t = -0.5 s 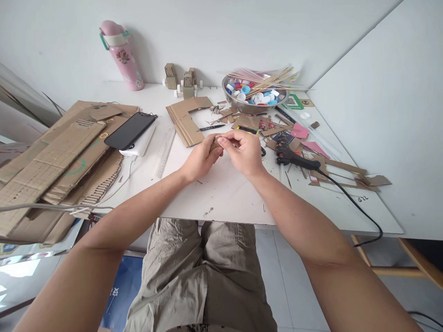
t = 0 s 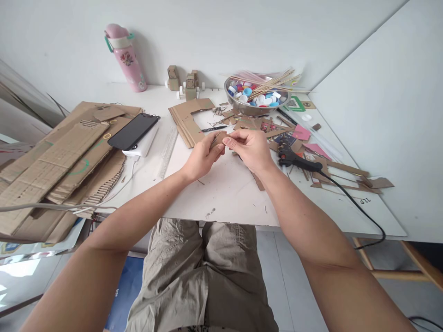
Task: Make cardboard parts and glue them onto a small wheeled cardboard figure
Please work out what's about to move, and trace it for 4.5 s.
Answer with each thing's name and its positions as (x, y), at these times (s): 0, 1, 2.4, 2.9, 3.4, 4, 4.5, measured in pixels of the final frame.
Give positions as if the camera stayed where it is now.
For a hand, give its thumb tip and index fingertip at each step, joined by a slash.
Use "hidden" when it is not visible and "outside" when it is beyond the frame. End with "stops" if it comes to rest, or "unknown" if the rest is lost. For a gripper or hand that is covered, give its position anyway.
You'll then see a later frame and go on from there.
small cardboard strip with green print: (218, 140) (211, 150) (218, 150) (218, 151) (219, 151) (222, 153) (223, 153)
left hand: (228, 145)/(222, 147) (216, 158)/(216, 147) (215, 157)/(214, 148) (215, 156)/(213, 147) (214, 158)/(214, 147) (217, 162)/(213, 159) (220, 162)/(211, 162)
right hand: (212, 138)/(220, 146) (214, 155)/(203, 151) (217, 157)/(216, 149) (218, 156)/(217, 151) (218, 156)/(218, 152) (225, 156)/(218, 155) (223, 154)/(222, 152)

